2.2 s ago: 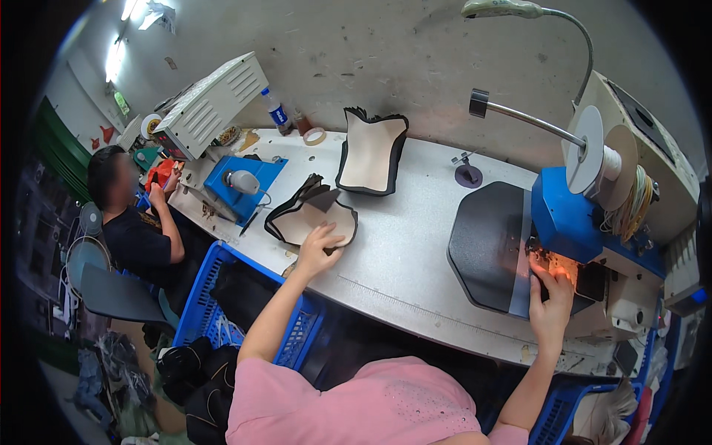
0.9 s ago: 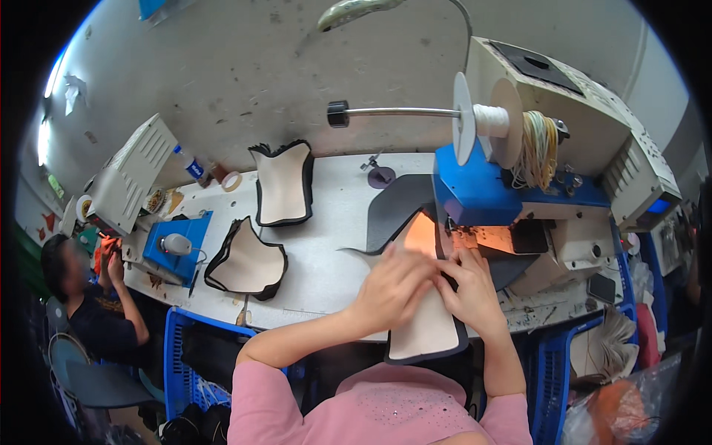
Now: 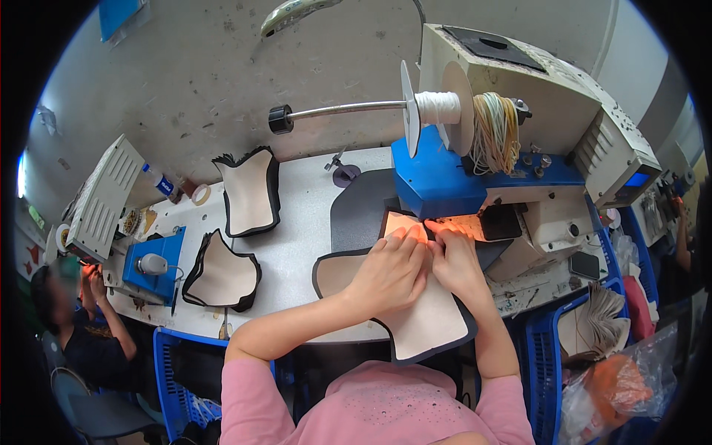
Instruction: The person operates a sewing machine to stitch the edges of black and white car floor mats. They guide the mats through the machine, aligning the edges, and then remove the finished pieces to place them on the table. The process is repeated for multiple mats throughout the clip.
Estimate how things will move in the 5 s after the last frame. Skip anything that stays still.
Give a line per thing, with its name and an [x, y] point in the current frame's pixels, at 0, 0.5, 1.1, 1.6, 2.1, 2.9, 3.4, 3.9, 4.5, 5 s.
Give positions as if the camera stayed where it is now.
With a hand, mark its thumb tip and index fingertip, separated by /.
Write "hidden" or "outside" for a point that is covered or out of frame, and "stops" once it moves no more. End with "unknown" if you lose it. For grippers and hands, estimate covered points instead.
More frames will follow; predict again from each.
black-edged cream mat piece: [403, 289] [400, 285] [403, 283] [403, 282] [401, 282] [382, 240] [372, 206] [366, 187] [344, 239] [364, 246]
left hand: [420, 269]/[418, 248] [416, 261]/[414, 243] [419, 271]/[426, 254] [421, 271]/[425, 258] [423, 272]/[426, 261] [417, 264]/[413, 236] [403, 252]/[411, 235] [395, 234]/[413, 227] [404, 249]/[407, 230] [404, 261]/[414, 244]
right hand: [432, 245]/[430, 229] [431, 243]/[432, 234] [437, 237]/[434, 230] [466, 238]/[468, 245] [466, 311]/[466, 306] [451, 269]/[446, 264] [439, 253]/[433, 246] [451, 254]/[447, 250] [450, 254]/[446, 250] [441, 255]/[435, 249]

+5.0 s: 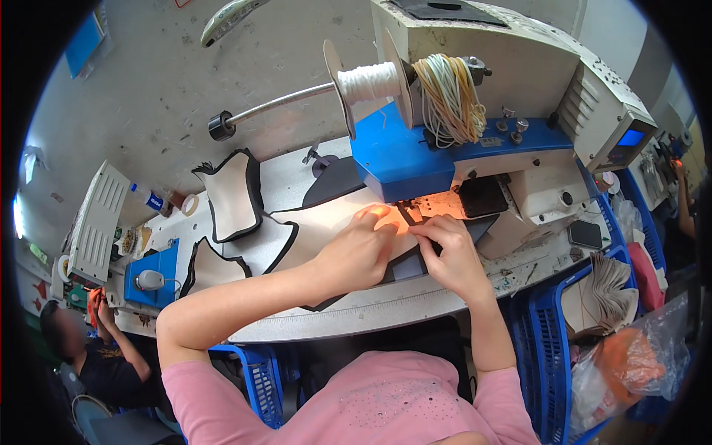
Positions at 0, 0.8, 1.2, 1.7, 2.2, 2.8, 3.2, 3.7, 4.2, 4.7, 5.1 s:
black-edged cream mat piece: [337, 238] [323, 217] [352, 248] [363, 241] [345, 198] [287, 192] [287, 267] [352, 281] [379, 303] [379, 308] [378, 313]
left hand: [384, 249]/[393, 229] [369, 226]/[391, 211] [376, 238]/[382, 211] [386, 236]/[371, 211] [356, 186]/[356, 166] [275, 184]/[282, 174] [269, 269]/[275, 231] [318, 263]/[318, 224] [374, 286]/[369, 238] [377, 284]/[378, 272] [378, 287]/[377, 280]
right hand: [421, 238]/[415, 232] [427, 238]/[421, 232] [427, 238]/[423, 233] [414, 250]/[411, 239] [405, 236]/[402, 221] [416, 234]/[412, 229] [351, 282]/[351, 229] [390, 260]/[396, 235] [384, 283]/[388, 264] [392, 281]/[393, 279] [392, 288]/[393, 287]

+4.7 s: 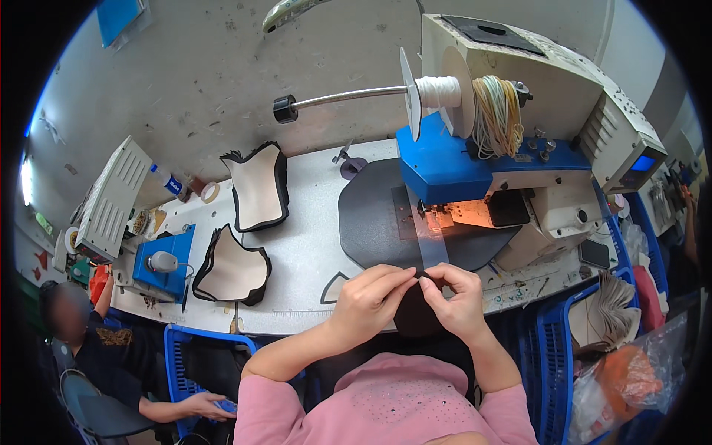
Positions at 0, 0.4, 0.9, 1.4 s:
black-edged cream mat piece: [407, 305] [405, 310] [346, 307] [233, 271]
left hand: [408, 282]/[410, 270] [407, 285]/[408, 278] [313, 302]/[310, 295] [256, 294]/[259, 276]
right hand: [421, 280]/[423, 279] [420, 288]/[421, 286] [413, 275]/[411, 253] [435, 257]/[430, 246]

